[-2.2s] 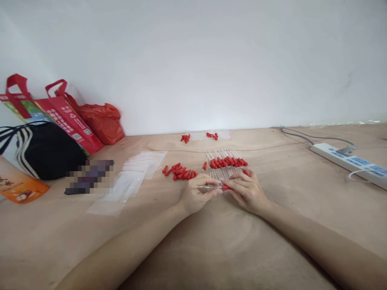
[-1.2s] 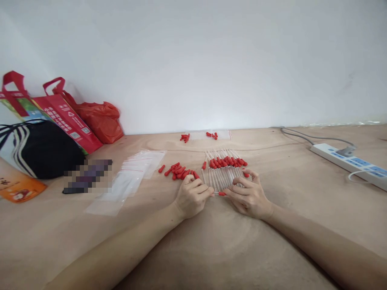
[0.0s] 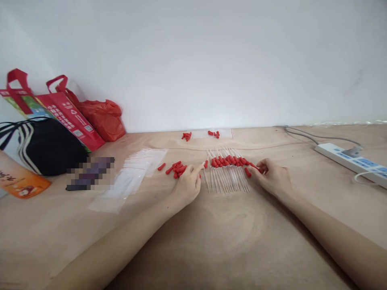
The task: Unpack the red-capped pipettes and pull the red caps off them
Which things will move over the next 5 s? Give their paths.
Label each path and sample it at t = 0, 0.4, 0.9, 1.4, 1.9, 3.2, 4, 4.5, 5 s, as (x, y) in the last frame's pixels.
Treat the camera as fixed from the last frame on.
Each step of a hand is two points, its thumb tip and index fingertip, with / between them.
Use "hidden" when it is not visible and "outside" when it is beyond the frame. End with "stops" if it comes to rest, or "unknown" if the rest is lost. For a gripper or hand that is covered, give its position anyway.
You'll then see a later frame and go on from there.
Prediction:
red rubber cap: (206, 164) (206, 164) (206, 163) (201, 166) (195, 169) (212, 194) (172, 159) (175, 169) (161, 165)
clear glass pipette: (207, 155) (207, 155) (208, 154) (206, 153) (208, 164) (223, 195) (233, 181) stops
left hand: (197, 176)/(205, 169) (207, 178)/(211, 176) (206, 164)/(205, 166) (206, 160)/(199, 165) (193, 170)/(191, 172) (207, 192)/(204, 196) (174, 162)/(170, 161) (186, 168)/(182, 167) (163, 167)/(164, 165)
right hand: (251, 169)/(257, 169) (249, 170)/(255, 173) (250, 169)/(252, 173) (252, 168)/(253, 173) (247, 171)/(248, 164) (231, 194)/(229, 194) (231, 180)/(230, 177) (225, 188)/(226, 176) (227, 186)/(227, 174)

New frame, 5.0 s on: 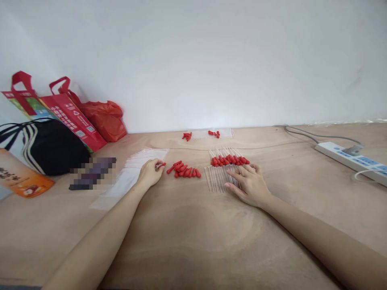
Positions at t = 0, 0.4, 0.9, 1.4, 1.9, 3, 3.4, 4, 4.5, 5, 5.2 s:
red rubber cap: hidden (213, 163) (213, 161) (212, 171) (210, 184) (196, 181) (162, 162) (167, 170) stops
clear glass pipette: hidden (211, 154) (211, 152) (216, 166) (223, 184) (233, 179) (237, 175) (233, 177) (234, 178) hidden hidden
left hand: (164, 166)/(164, 165) (167, 162)/(168, 166) (212, 163)/(204, 163) (204, 157)/(201, 163) (206, 185)/(206, 183) (197, 180)/(198, 181) (164, 165)/(164, 161) (166, 166)/(163, 170) (209, 165)/(210, 160) (223, 165)/(218, 160) (221, 164)/(217, 160)
right hand: (227, 184)/(227, 173) (228, 183)/(228, 174) (243, 169)/(241, 173) (245, 168)/(243, 170) (228, 186)/(222, 178) (239, 182)/(235, 181) (244, 173)/(238, 171) (233, 179)/(233, 171) (244, 170)/(242, 169) stops

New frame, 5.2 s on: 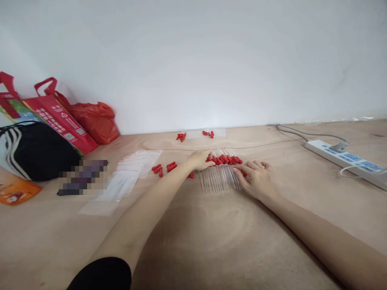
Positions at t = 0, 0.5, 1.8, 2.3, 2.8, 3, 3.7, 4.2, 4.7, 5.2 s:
red rubber cap: (210, 159) (192, 161) (206, 192) (172, 164) (158, 168) (160, 172) stops
clear glass pipette: (204, 154) (203, 154) (215, 192) (228, 172) (229, 174) (227, 174) (229, 176) hidden hidden hidden
red rubber cap: hidden hidden hidden hidden hidden (209, 164) (210, 162) (212, 159) (195, 183) (200, 189)
clear glass pipette: hidden hidden hidden hidden hidden (208, 154) (209, 153) (212, 151) (210, 180) (212, 189)
left hand: (214, 164)/(211, 160) (190, 166)/(192, 164) (206, 192)/(203, 196) (170, 168)/(174, 163) (160, 169)/(157, 171) (156, 167)/(155, 170) (208, 164)/(209, 163) (210, 158)/(212, 157) (189, 185)/(193, 185) (201, 193)/(205, 186)
right hand: (237, 169)/(235, 170) (235, 172)/(233, 163) (218, 193)/(217, 193) (236, 175)/(229, 170) (235, 173)/(231, 172) (231, 176)/(228, 171) (236, 171)/(232, 170) (237, 171)/(234, 170) (223, 187)/(218, 173) (219, 191)/(213, 187)

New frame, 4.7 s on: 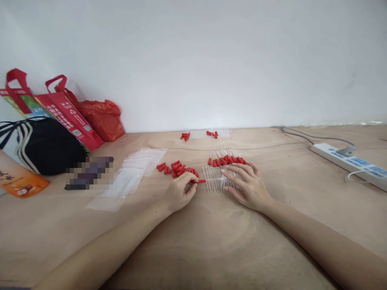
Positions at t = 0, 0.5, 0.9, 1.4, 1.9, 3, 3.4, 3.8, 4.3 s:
red rubber cap: (200, 181) (205, 187) (207, 193) (177, 163) (162, 164) stops
clear glass pipette: (215, 180) (217, 188) (218, 193) (238, 171) (236, 174) hidden hidden hidden hidden
red rubber cap: hidden hidden hidden hidden (217, 163) (220, 159) (216, 156) (196, 159) (207, 184)
clear glass pipette: hidden hidden hidden hidden (215, 154) (219, 150) (219, 150) (207, 153) (219, 185)
left hand: (194, 183)/(198, 183) (206, 192)/(210, 185) (206, 194)/(205, 199) (175, 167)/(179, 163) (167, 165)/(164, 163) (226, 160)/(226, 161) (219, 159)/(219, 158) (194, 161)/(195, 159) (203, 185)/(206, 182)
right hand: (228, 186)/(223, 173) (224, 190)/(218, 187) (224, 195)/(221, 196) (244, 175)/(239, 171) (239, 176)/(237, 170) (228, 191)/(220, 177) (236, 178)/(230, 170) (235, 178)/(234, 164) (225, 188)/(221, 184)

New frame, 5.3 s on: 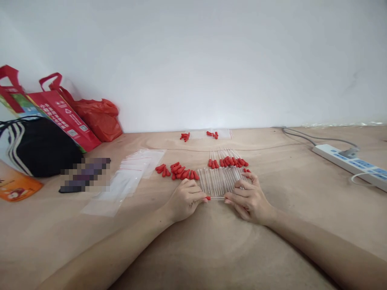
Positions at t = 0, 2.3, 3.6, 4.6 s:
clear glass pipette: (219, 198) (234, 181) hidden hidden
red rubber cap: (210, 164) hidden (204, 194) (165, 164)
clear glass pipette: (210, 155) (207, 154) (214, 196) (223, 177)
left hand: (206, 198)/(205, 201) (207, 163)/(208, 159) (205, 198)/(207, 196) (165, 167)/(165, 159)
right hand: (229, 200)/(226, 200) (236, 180)/(233, 179) (220, 198)/(216, 197) (225, 179)/(220, 177)

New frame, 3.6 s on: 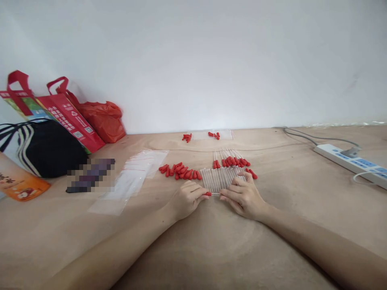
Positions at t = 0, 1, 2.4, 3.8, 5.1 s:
red rubber cap: (207, 193) (169, 164) hidden hidden hidden
clear glass pipette: (218, 194) (226, 176) hidden hidden hidden
red rubber cap: (215, 164) (215, 164) (215, 164) (204, 189) (171, 163)
clear glass pipette: (214, 155) (214, 155) (214, 155) (216, 190) (233, 178)
left hand: (209, 197)/(210, 195) (169, 167)/(169, 159) (197, 166)/(195, 164) (201, 193)/(207, 185) (170, 165)/(174, 161)
right hand: (223, 197)/(220, 196) (228, 179)/(222, 177) (211, 187)/(212, 182) (221, 192)/(218, 190) (235, 178)/(230, 177)

